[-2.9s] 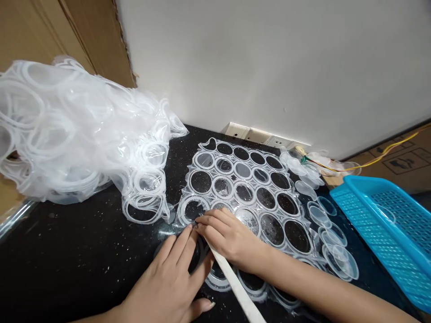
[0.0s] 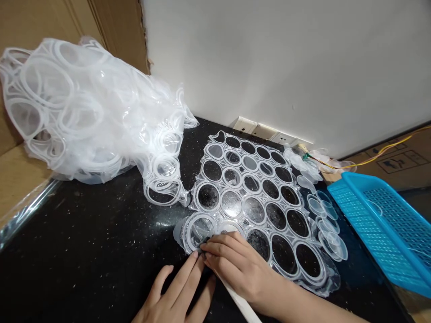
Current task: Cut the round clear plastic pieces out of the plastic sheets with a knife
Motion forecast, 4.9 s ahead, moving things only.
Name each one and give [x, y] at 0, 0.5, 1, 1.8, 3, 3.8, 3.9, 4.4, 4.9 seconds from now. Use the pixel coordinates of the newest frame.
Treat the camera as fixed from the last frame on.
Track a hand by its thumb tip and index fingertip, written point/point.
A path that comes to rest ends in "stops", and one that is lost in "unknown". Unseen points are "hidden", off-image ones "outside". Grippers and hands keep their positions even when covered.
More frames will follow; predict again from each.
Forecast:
knife with long white handle: [236, 296] [244, 285] [297, 218] [371, 257] [253, 213] [417, 231] [409, 230] [303, 253] [288, 259]
round clear plastic piece: [200, 231] [203, 233] [237, 202] [209, 212] [208, 227] [334, 205] [338, 208] hidden hidden
left hand: [206, 306]/[213, 276] outside/[216, 283] outside/[216, 281] [193, 294]/[205, 263] [186, 221]/[202, 209] [205, 267]/[215, 247] [216, 285]/[227, 264] [225, 294]/[230, 262] [231, 301]/[230, 266]
right hand: [212, 264]/[206, 262] [215, 237]/[209, 235] [259, 192]/[258, 196] [279, 216]/[279, 219] [224, 231]/[222, 231] [350, 216]/[345, 219] [352, 215]/[347, 219] [256, 256]/[256, 262] [242, 261]/[244, 267]

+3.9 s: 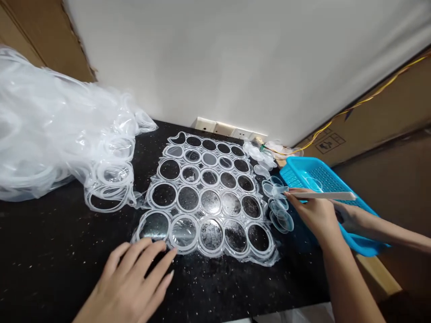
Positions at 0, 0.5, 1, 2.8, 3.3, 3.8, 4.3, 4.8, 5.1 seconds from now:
knife with long white handle: [322, 196] [235, 228] [225, 237] [261, 162] [235, 162] [222, 165] [225, 199] [224, 175] [246, 136]
round clear plastic piece: [190, 174] [190, 174] [190, 174] [190, 174] [190, 174] [190, 174] [190, 174] [193, 173] [215, 145]
left hand: [159, 275]/[175, 253] [175, 282]/[181, 252] [178, 287]/[181, 255] [177, 166]/[173, 161] [194, 180]/[192, 178] [189, 191]/[191, 183] [188, 190]/[189, 186] [186, 198]/[192, 189] [186, 196]/[194, 186]
right hand: [287, 191]/[287, 195] [195, 240]/[197, 246] [185, 247]/[188, 253] [235, 171]/[237, 175] [209, 170]/[212, 173] [198, 176]/[200, 179] [197, 182]/[196, 185] [200, 165]/[199, 169] [221, 137]/[221, 141]

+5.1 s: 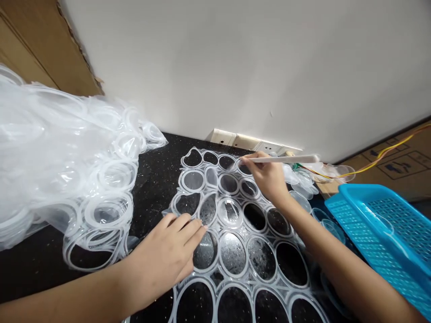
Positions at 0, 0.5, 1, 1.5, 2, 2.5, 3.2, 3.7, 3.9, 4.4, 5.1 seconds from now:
knife with long white handle: [281, 160] [402, 233] [278, 214] [281, 219] [278, 269] [318, 176] [371, 233] [343, 218] [323, 197] [290, 189] [288, 195]
round clear plastic piece: [234, 166] [312, 214] hidden hidden hidden hidden hidden hidden hidden hidden hidden
round clear plastic piece: [230, 212] [230, 212] [230, 212] [230, 212] [230, 212] [271, 167] hidden hidden hidden hidden hidden
left hand: [195, 246]/[206, 229] [204, 242]/[208, 224] [231, 254]/[232, 229] [230, 251]/[232, 230] [225, 248]/[231, 238] [224, 249]/[234, 235] [270, 263]/[260, 239] [262, 245]/[256, 222] [253, 218]/[251, 201] [253, 216]/[248, 200] [252, 215]/[247, 201]
right hand: [244, 158]/[244, 163] [325, 211]/[321, 216] [243, 225]/[242, 224] [244, 227]/[242, 228] [243, 227]/[238, 226] [280, 171]/[278, 175] [308, 226]/[308, 232] [291, 210]/[290, 215] [283, 199]/[283, 202] [260, 197]/[259, 198] [259, 201]/[259, 202]

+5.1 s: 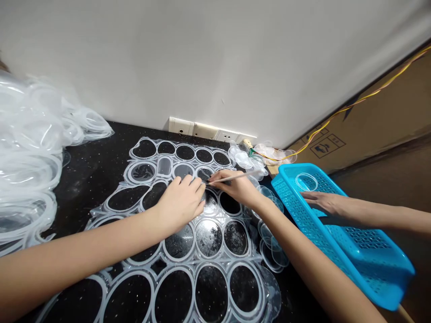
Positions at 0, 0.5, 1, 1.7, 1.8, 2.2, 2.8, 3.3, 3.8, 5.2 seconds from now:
knife with long white handle: [234, 177] [232, 179] [252, 138] [282, 159] [233, 159] [208, 161] [205, 201] [231, 132] [266, 175] [182, 156]
round clear plastic piece: [205, 175] [205, 175] [218, 151] hidden hidden hidden hidden hidden hidden hidden
round clear plastic piece: [183, 171] [183, 171] [183, 171] [183, 171] [183, 171] [183, 171] [183, 171] [201, 141] [248, 181] hidden
left hand: [204, 199]/[201, 187] [197, 197]/[200, 187] [195, 200]/[203, 189] [182, 203]/[182, 186] [181, 204]/[181, 186] [182, 202]/[182, 184] [179, 198]/[177, 192] [177, 201]/[183, 191] [137, 161]/[125, 166] [151, 194]/[154, 182]
right hand: [210, 185]/[211, 186] [209, 181]/[208, 184] [227, 143]/[226, 147] [237, 171]/[239, 174] [205, 173]/[207, 175] [187, 177]/[188, 178] [184, 186]/[185, 189] [209, 133]/[207, 139] [257, 180]/[257, 182] [157, 176]/[162, 175]

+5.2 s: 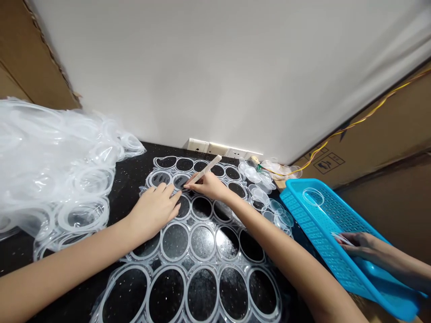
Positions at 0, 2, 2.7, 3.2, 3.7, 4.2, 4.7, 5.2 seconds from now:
knife with long white handle: [203, 171] [289, 174] [311, 196] [187, 160] [185, 164] [185, 164] [184, 166] [181, 192]
round clear plastic piece: [181, 182] [248, 183] [262, 198] hidden hidden hidden hidden hidden
right hand: [183, 187]/[186, 187] [262, 176]/[260, 180] [271, 203]/[269, 205] [165, 177]/[169, 178] [163, 181]/[167, 181] [164, 182]/[166, 182] [164, 182]/[166, 182] [163, 185]/[164, 188]

